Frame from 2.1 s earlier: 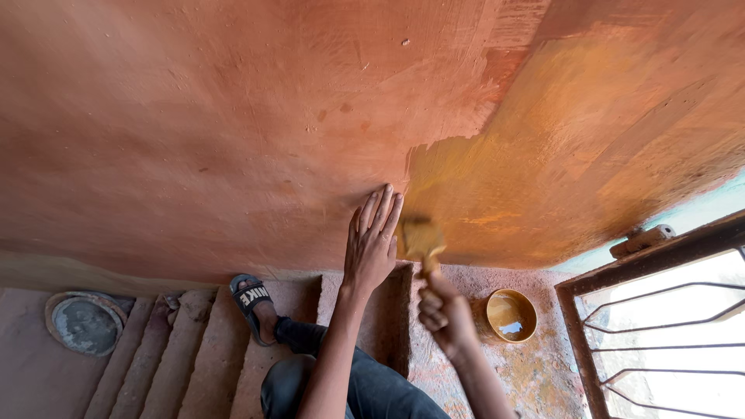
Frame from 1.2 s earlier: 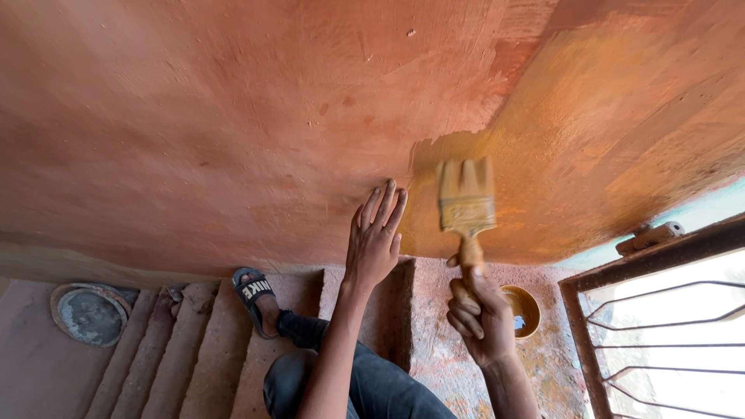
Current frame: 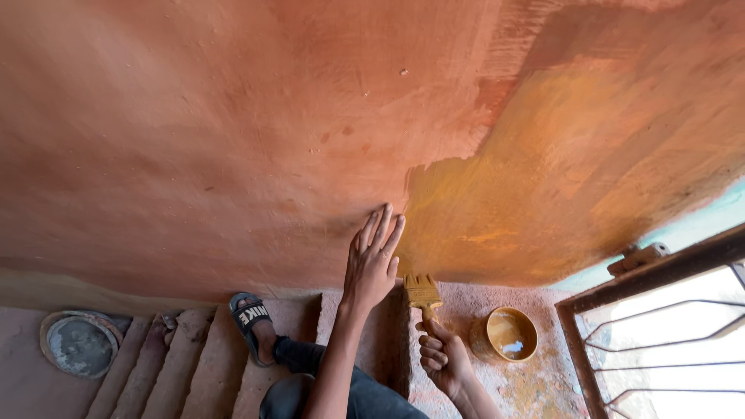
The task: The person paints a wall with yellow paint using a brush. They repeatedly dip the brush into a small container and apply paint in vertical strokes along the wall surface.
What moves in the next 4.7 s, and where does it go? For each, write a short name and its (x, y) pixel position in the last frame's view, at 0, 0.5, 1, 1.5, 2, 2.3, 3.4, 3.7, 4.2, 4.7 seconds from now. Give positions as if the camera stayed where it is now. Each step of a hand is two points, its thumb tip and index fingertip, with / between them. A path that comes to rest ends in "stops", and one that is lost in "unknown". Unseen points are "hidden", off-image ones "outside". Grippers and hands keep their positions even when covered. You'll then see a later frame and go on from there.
wooden-handled paintbrush: (425, 303) (453, 245) (448, 261) (436, 287) (466, 235) (428, 285) (448, 244) (433, 261) (467, 244) (429, 291)
right hand: (432, 318)/(420, 323) (468, 289)/(446, 288) (462, 296)/(443, 299) (442, 316)/(428, 320) (481, 280)/(448, 278) (436, 311)/(422, 315) (460, 291)/(439, 288) (440, 298)/(423, 294) (478, 290)/(449, 286) (439, 311)/(420, 316)

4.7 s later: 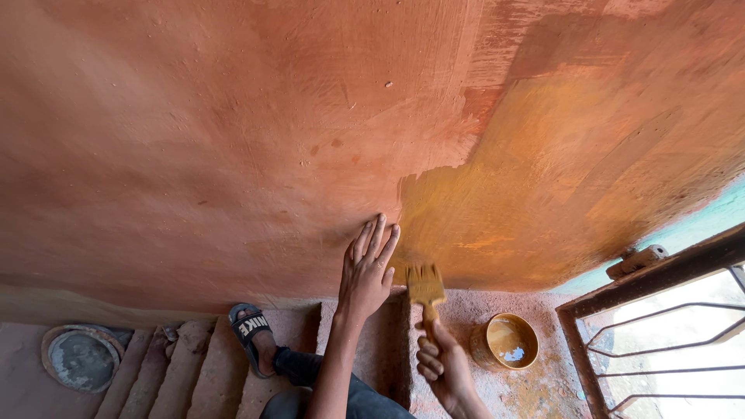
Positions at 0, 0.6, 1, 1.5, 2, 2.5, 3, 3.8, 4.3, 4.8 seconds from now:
wooden-handled paintbrush: (427, 298) (433, 286) (473, 243) (435, 300) (437, 259) (445, 253) (421, 303) (417, 303) (435, 247) (452, 254)
right hand: (438, 318)/(419, 323) (444, 316)/(425, 319) (486, 292)/(457, 289) (442, 318)/(429, 321) (442, 294)/(425, 294) (456, 301)/(434, 297) (426, 320)/(414, 324) (421, 321)/(407, 323) (445, 286)/(427, 284) (464, 299)/(445, 296)

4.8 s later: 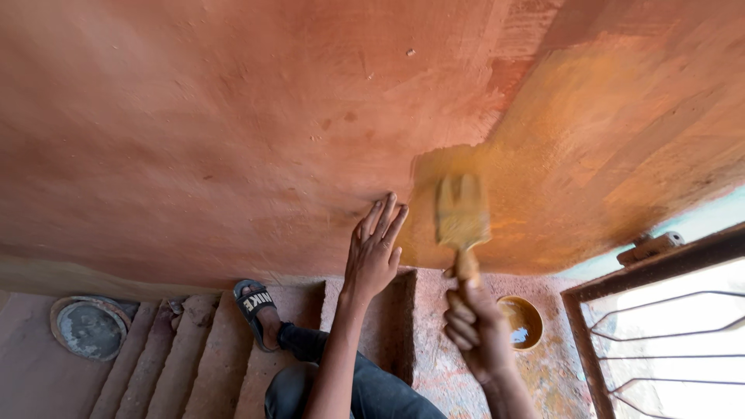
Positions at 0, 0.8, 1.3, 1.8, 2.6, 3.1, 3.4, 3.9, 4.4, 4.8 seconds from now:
wooden-handled paintbrush: (463, 237) (479, 234) (427, 287) (446, 219) (446, 232) (438, 239) (435, 242) (438, 240) (425, 281) (466, 243)
left hand: (397, 249)/(404, 207) (397, 249)/(405, 208) (393, 243)/(389, 199) (390, 242)/(392, 200) stops
right hand: (475, 284)/(455, 280) (494, 283)/(464, 280) (437, 302)/(423, 309) (457, 263)/(436, 258) (454, 268)/(433, 267) (450, 279)/(433, 280) (440, 278)/(424, 274) (449, 276)/(431, 279) (431, 299)/(415, 305) (479, 284)/(445, 283)

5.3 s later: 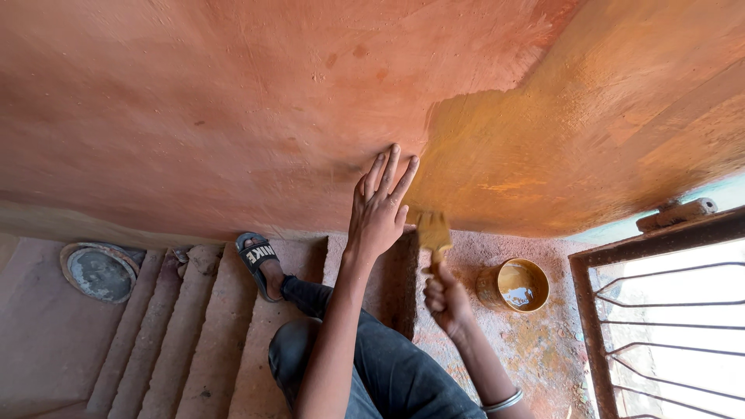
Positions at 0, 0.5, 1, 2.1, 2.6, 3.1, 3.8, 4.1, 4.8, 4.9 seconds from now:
wooden-handled paintbrush: (435, 244) (453, 221) (470, 215) (442, 223) (470, 203) (434, 247) (421, 248) (463, 208) (476, 213) (487, 213)
left hand: (403, 206)/(414, 159) (402, 208)/(412, 162) (400, 212)/(413, 166) (397, 215)/(411, 169) (396, 215)/(411, 167) (398, 216)/(410, 168) (399, 216)/(411, 169) (397, 215)/(411, 170) (407, 219)/(409, 166) (412, 224)/(414, 172)
right hand: (442, 261)/(426, 268) (456, 251)/(438, 254) (481, 257)/(457, 261) (446, 252)/(429, 256) (478, 246)/(450, 248) (435, 265)/(422, 268) (429, 264)/(413, 272) (474, 250)/(446, 252) (488, 253)/(459, 255) (492, 252)/(463, 250)

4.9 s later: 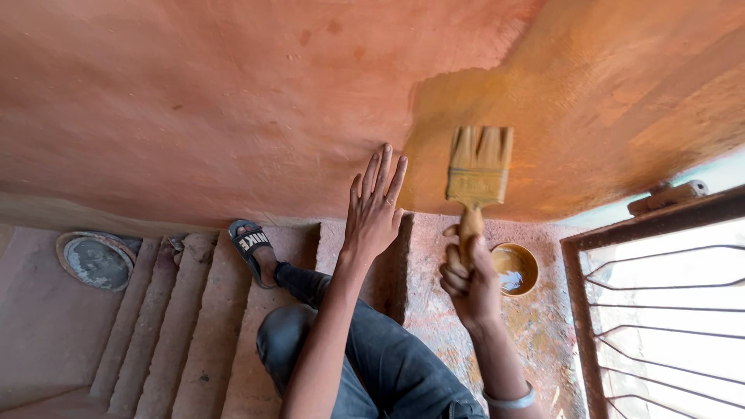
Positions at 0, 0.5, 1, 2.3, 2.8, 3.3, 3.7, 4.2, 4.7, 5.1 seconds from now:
wooden-handled paintbrush: (475, 198) (440, 224) (443, 231) (453, 192) (417, 226) (427, 223) (445, 194) (422, 242) (464, 212) (449, 226)
left hand: (401, 211)/(401, 157) (406, 234)/(420, 184) (412, 233)/(419, 185) (394, 217)/(385, 171) (392, 215)/(387, 171) (393, 213)/(390, 170) (393, 213)/(391, 172) (408, 216)/(411, 179) (411, 224)/(417, 188) (412, 228)/(421, 191)
right hand: (480, 238)/(451, 236) (450, 246)/(429, 253) (453, 256)/(436, 262) (468, 238)/(439, 241) (426, 246)/(408, 253) (436, 251)/(420, 253) (459, 238)/(435, 241) (427, 254)/(411, 261) (469, 243)/(450, 247) (459, 243)/(444, 252)

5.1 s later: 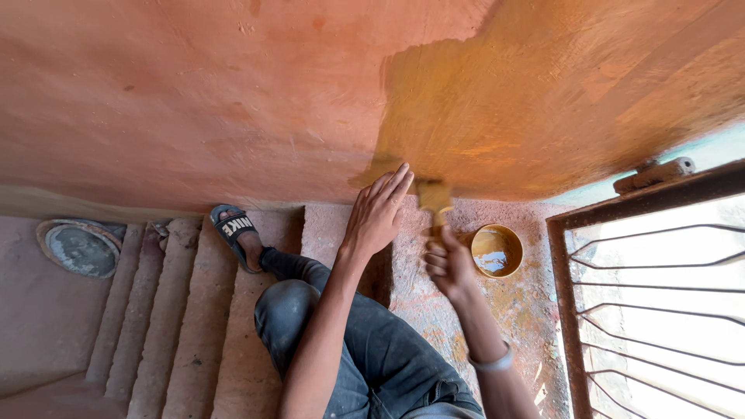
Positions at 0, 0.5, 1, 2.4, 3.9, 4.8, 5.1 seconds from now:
wooden-handled paintbrush: (438, 207) (435, 220) (480, 185) (430, 179) (404, 214) (416, 192) (453, 167)
left hand: (399, 210)/(408, 171) (399, 208)/(405, 173) (397, 208)/(404, 174) (382, 194)/(378, 153) stops
right hand: (447, 224)/(432, 234) (444, 240)/(428, 239) (492, 232)/(465, 236) (448, 215)/(427, 222) (415, 232)/(397, 238) (427, 227)/(407, 234) (457, 214)/(428, 215)

